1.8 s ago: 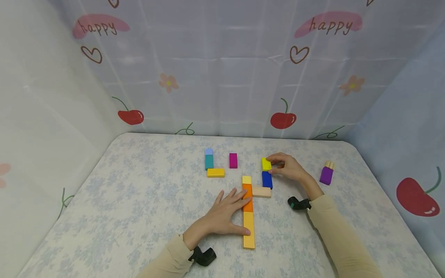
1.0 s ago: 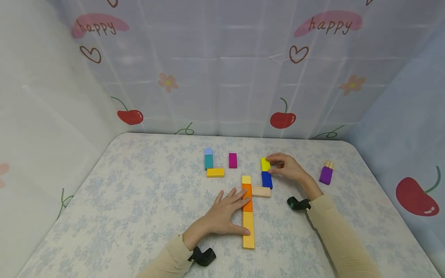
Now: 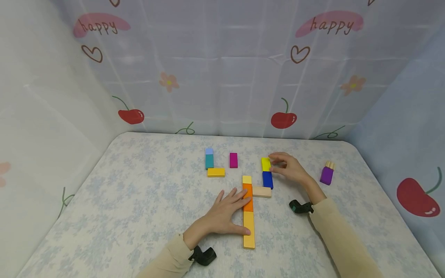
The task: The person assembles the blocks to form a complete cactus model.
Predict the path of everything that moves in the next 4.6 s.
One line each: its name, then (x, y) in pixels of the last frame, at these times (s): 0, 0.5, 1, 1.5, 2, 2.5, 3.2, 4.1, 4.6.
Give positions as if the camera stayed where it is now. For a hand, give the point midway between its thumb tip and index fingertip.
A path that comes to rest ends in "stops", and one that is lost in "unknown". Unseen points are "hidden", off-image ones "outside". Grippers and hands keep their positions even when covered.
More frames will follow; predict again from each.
magenta block: (234, 160) (234, 160) (234, 160) (234, 160) (234, 160) (234, 160) (234, 161) (244, 163) (248, 167)
right hand: (271, 163) (270, 174) (267, 181) (267, 182) unknown

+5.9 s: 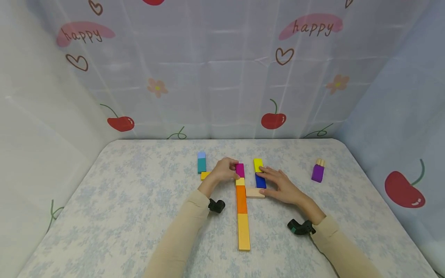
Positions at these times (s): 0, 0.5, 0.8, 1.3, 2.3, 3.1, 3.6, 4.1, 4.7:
left hand: (241, 169) (241, 168) (241, 167) (247, 179) (247, 198) unknown

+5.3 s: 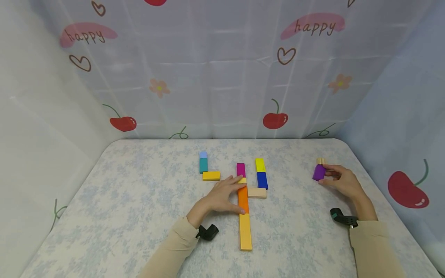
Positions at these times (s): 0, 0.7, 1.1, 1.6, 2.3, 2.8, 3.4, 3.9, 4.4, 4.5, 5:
purple block: (319, 172) (307, 168) (291, 155) (262, 146) (243, 150) (241, 154) (241, 156) stops
right hand: (323, 173) (311, 167) (294, 155) (266, 146) (246, 149) (244, 153) stops

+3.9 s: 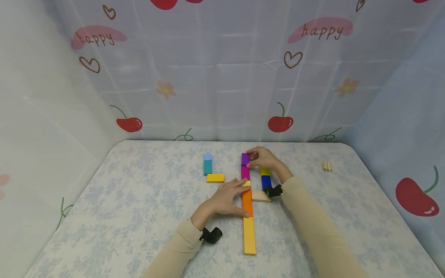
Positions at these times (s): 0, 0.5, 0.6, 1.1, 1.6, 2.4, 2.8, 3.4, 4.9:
small ridged wooden piece: (327, 166) (327, 166) (327, 166) (327, 166) (327, 166) (327, 166) (327, 166) (327, 166) (319, 162)
right hand: (248, 159) (248, 159) (248, 159) (249, 159) (261, 157) (313, 156) (328, 159) (331, 163) (322, 161)

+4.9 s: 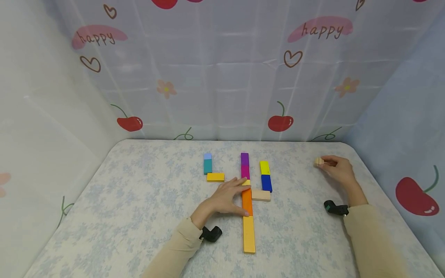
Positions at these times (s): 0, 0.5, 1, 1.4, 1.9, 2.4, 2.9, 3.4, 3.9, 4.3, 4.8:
small ridged wooden piece: (319, 161) (293, 147) (266, 140) (252, 142) (247, 144) (245, 148) stops
right hand: (322, 160) (297, 147) (270, 140) (255, 142) (249, 144) (248, 147) (249, 148) (249, 149) (249, 149) (251, 146) (260, 153)

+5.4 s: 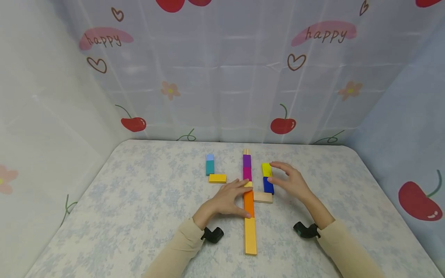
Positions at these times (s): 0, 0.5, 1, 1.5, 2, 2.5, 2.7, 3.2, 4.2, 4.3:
right hand: (271, 171) (270, 179) (268, 186) (267, 187) unknown

